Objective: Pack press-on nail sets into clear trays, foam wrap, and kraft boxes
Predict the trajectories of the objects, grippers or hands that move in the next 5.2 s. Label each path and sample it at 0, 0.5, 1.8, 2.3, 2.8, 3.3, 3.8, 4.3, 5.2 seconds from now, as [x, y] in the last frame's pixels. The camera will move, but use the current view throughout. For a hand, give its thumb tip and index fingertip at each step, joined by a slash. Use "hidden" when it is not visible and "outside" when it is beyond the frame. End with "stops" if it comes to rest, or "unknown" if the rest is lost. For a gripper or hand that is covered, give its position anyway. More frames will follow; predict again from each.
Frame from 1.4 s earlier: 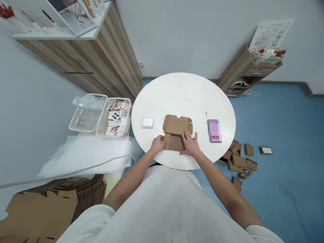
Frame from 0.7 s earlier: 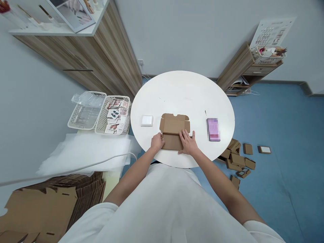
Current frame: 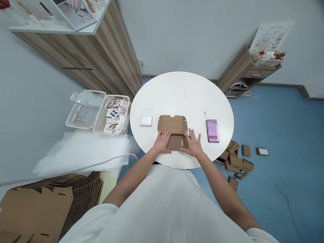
brown kraft mailer box: [173, 133] [174, 133] [173, 132] [173, 132] [175, 128] stops
white foam-wrapped packet: [146, 121] [146, 121] [146, 121] [146, 121] [146, 121] [146, 121] [145, 120] [143, 125] [175, 137]
left hand: [172, 153]/[172, 132] [172, 153]/[171, 132] [175, 154]/[172, 136] [162, 144]/[161, 142] [164, 139]/[163, 138] [152, 133]/[153, 133] [140, 122]/[138, 119] [140, 129]/[141, 123] [169, 139]/[172, 133]
right hand: [181, 149]/[186, 132] [192, 143]/[190, 139] [183, 142]/[184, 140] [183, 142]/[184, 140] [184, 140]/[185, 137] [179, 140]/[181, 136] [148, 126]/[153, 121] [148, 129]/[149, 123] [180, 140]/[179, 135]

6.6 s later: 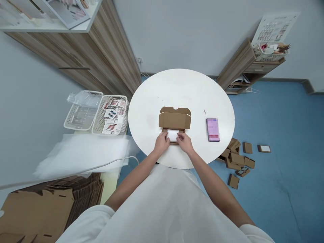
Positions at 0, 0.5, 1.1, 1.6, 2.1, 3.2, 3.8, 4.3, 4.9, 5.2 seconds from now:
left hand: [168, 139]/[169, 134] [161, 118]/[162, 116] [162, 124]/[157, 114] [161, 129]/[164, 121] [161, 132]/[164, 126] [163, 133]/[162, 131] [163, 131]/[165, 129] [162, 134]/[165, 129] [161, 130]/[163, 123] [162, 133]/[163, 123]
right hand: [178, 138]/[177, 134] [189, 121]/[188, 119] [188, 125]/[187, 118] [186, 129]/[185, 122] [186, 133]/[185, 126] [184, 135]/[185, 133] [187, 131]/[187, 129] [189, 129]/[185, 129] [187, 127]/[184, 126] [187, 126]/[184, 123]

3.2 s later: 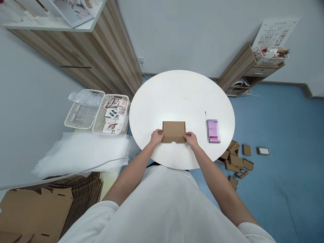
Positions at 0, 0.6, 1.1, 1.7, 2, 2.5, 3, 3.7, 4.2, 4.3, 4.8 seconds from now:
left hand: [164, 134]/[163, 132] [164, 132]/[166, 130] [164, 134]/[166, 130] [163, 131]/[164, 124] [163, 133]/[164, 124] [161, 131]/[165, 125] [163, 134]/[165, 126] [164, 131]/[163, 127] [164, 134]/[162, 133] stops
right hand: [184, 136]/[185, 134] [187, 132]/[188, 130] [190, 130]/[186, 130] [188, 128]/[185, 127] [189, 127]/[185, 125] [188, 129]/[185, 124] [187, 132]/[185, 129] [186, 131]/[187, 126] [186, 136]/[186, 135] [185, 138]/[186, 136] [185, 142]/[187, 137]

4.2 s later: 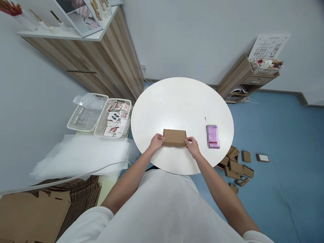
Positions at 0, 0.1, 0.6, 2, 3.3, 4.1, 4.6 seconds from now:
brown kraft mailer box: [175, 138] [174, 139] [175, 141] [259, 168] hidden hidden hidden
left hand: [165, 138]/[163, 137] [165, 141]/[162, 138] [165, 144]/[165, 138] [247, 164]/[246, 153] [247, 155]/[240, 143] [155, 168]/[146, 163] [113, 141]/[112, 139]
right hand: [186, 140]/[186, 140] [185, 143]/[186, 141] [185, 147]/[187, 141] [269, 181]/[271, 178] [271, 166]/[267, 158] [180, 150]/[176, 143] [131, 134]/[130, 128]

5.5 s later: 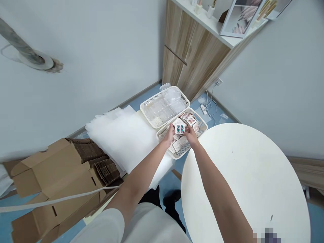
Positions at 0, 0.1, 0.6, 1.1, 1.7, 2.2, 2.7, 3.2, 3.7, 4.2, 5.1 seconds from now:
card of teal press-on nails: [180, 128] [179, 128] [189, 140] [210, 178] [205, 181] [202, 164] [204, 163] [205, 162] [208, 162] [208, 163] [207, 160]
left hand: [170, 124]/[178, 126] [169, 126]/[175, 127] [174, 139]/[177, 137] [205, 176]/[203, 174] [202, 183]/[200, 180] [198, 167]/[199, 163] [197, 164]/[200, 156] [198, 159]/[204, 155] [198, 167]/[204, 162] [204, 158]/[207, 155] [196, 162]/[202, 158]
right hand: [183, 133]/[186, 125] [183, 134]/[186, 126] [197, 147]/[199, 137] [226, 190]/[226, 179] [218, 189]/[215, 180] [208, 172]/[209, 164] [210, 176]/[212, 168] [210, 177]/[211, 171] [214, 169]/[217, 159] [212, 177]/[214, 171] [208, 173]/[209, 163]

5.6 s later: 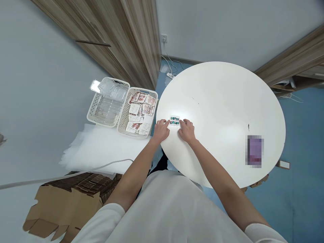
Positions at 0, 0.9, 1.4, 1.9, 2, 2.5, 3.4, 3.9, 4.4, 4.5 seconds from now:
clear plastic tray: hidden hidden hidden [102, 117] [102, 117] [104, 118] [142, 135] [199, 153] [222, 161] [222, 163]
left hand: [166, 129]/[170, 121] [123, 138]/[122, 134] [93, 124]/[95, 118] [96, 123]/[98, 116] [97, 122]/[99, 116] [96, 122]/[96, 114] [134, 136]/[135, 129] [194, 155]/[190, 150] [215, 163]/[211, 156] [214, 166]/[211, 158]
right hand: [181, 130]/[180, 121] [145, 136]/[140, 133] [113, 125]/[108, 123] [103, 123]/[104, 120] [102, 124]/[104, 120] [108, 126]/[106, 121] [148, 132]/[151, 128] [210, 155]/[207, 144] [235, 163]/[231, 156] [233, 163]/[230, 157]

